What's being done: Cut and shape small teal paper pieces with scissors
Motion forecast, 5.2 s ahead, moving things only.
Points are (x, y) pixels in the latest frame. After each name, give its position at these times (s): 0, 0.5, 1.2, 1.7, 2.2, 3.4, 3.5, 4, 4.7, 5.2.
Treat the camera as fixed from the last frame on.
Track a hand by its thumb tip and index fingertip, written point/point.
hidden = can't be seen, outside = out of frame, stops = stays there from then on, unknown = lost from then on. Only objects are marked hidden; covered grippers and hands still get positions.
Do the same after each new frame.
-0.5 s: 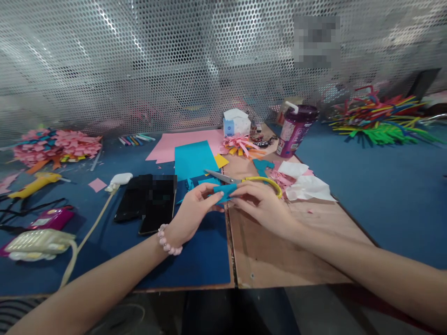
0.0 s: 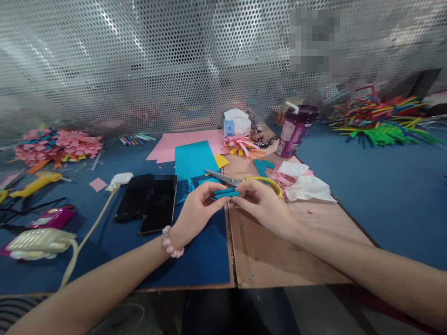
small teal paper piece: (227, 194) (227, 195) (229, 195) (231, 195) (234, 198) (236, 199) (236, 198) (239, 199) (227, 194) (232, 199)
left hand: (228, 198)/(227, 190) (228, 198)/(230, 191) (227, 197)/(229, 192) (227, 197)/(228, 193) (228, 199)/(228, 197) (229, 199)/(229, 196) (229, 199)/(228, 195) (232, 200)/(232, 197) (225, 195)/(228, 199) (231, 205)/(226, 210)
right hand: (234, 198)/(235, 195) (234, 198)/(230, 190) (233, 198)/(230, 190) (232, 198)/(230, 193) (227, 205)/(230, 203) (226, 207)/(231, 217) (226, 206)/(232, 218) (225, 208)/(235, 226) (233, 200)/(236, 206) (227, 213)/(224, 195)

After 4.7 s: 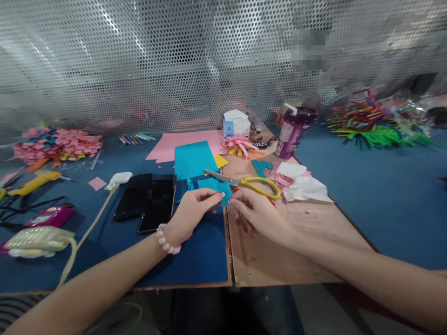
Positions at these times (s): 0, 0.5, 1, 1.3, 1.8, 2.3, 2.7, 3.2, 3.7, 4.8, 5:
left hand: (224, 195)/(226, 199) (229, 205)/(224, 210) (225, 197)/(224, 199) (223, 194)/(227, 193) (225, 195)/(224, 189) (225, 196)/(219, 195) (227, 204)/(225, 199) (229, 206)/(228, 200) (231, 207)/(232, 200) (231, 206)/(228, 187) (231, 208)/(235, 196)
right hand: (231, 200)/(234, 206) (225, 212)/(223, 195) (234, 195)/(230, 199) (235, 198)/(226, 195) (233, 202)/(225, 197) (231, 202)/(230, 204) (233, 200)/(232, 205) (236, 202)/(233, 204) (237, 202)/(234, 204) (234, 202)/(236, 212) (236, 204)/(234, 212)

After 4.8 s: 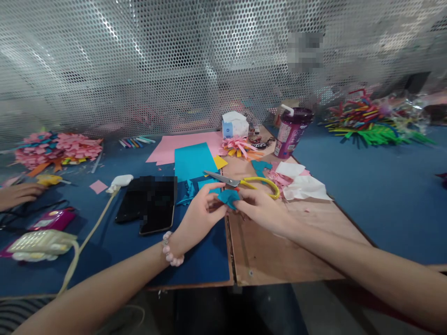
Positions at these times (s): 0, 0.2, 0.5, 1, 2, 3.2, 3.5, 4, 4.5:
small teal paper piece: (229, 198) (229, 198) (230, 199) (230, 198) (222, 192) (223, 195) stops
left hand: (231, 206)/(228, 187) (232, 207)/(235, 196) (232, 205)/(236, 198) (232, 203)/(231, 197) (225, 195)/(226, 190) (223, 192)/(224, 191) (227, 194)/(226, 192) (228, 197)/(228, 192) (226, 194)/(228, 193)
right hand: (234, 202)/(237, 211) (237, 204)/(235, 211) (237, 206)/(239, 214) (236, 202)/(232, 202) (231, 202)/(230, 202) (232, 199)/(233, 204) (235, 201)/(236, 204) (235, 201)/(236, 203) (233, 202)/(231, 199)

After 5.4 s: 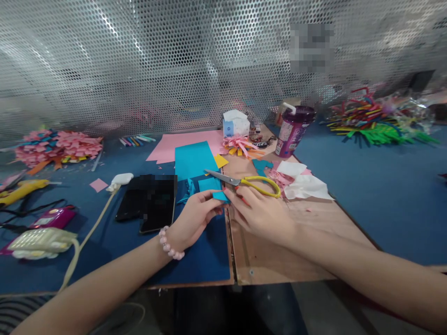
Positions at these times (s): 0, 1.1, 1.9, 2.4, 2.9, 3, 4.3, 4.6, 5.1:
small teal paper piece: (221, 196) (226, 195) (229, 197) (231, 194) (231, 197) (233, 198) (233, 197) (234, 197) (228, 198)
right hand: (235, 207)/(225, 190) (237, 203)/(240, 212) (234, 201)/(241, 213) (235, 198)/(238, 208) (237, 199)/(237, 206) (238, 201)/(237, 207) (238, 195)/(235, 196) (238, 196)/(235, 197) (236, 203)/(230, 200)

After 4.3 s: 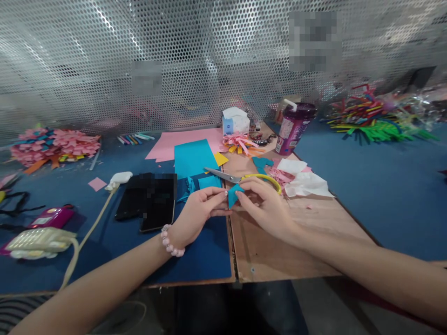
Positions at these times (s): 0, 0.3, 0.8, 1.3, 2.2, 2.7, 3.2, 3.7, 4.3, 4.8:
small teal paper piece: (234, 195) (235, 195) (229, 196) (230, 194) (229, 192) (231, 195) (230, 197) (230, 197) (231, 199) (236, 205)
left hand: (230, 193)/(235, 192) (231, 193)/(235, 192) (228, 192)/(230, 194) (228, 197)/(231, 191) (226, 193)/(229, 187) (228, 196)/(232, 188) (228, 196)/(225, 185) (227, 203)/(227, 183) (229, 204)/(228, 185) (233, 206)/(229, 184)
right hand: (239, 193)/(235, 194) (239, 194)/(236, 195) (237, 201)/(231, 198) (237, 204)/(233, 202) (241, 199)/(236, 197) (235, 192)/(231, 191) (234, 194)/(231, 196) (234, 198)/(232, 198) (234, 200)/(232, 201) (234, 200)/(232, 204)

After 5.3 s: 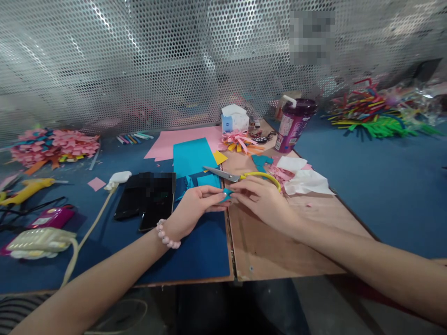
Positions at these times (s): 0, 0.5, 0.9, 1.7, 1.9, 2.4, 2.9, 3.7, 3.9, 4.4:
right hand: (235, 194)/(230, 192) (236, 196)/(228, 190) (235, 200)/(227, 191) (232, 207)/(226, 197) (232, 207)/(226, 197) (232, 208)/(226, 202) (226, 195)/(228, 203) (225, 195)/(229, 203) (224, 196)/(229, 203) (229, 194)/(233, 202)

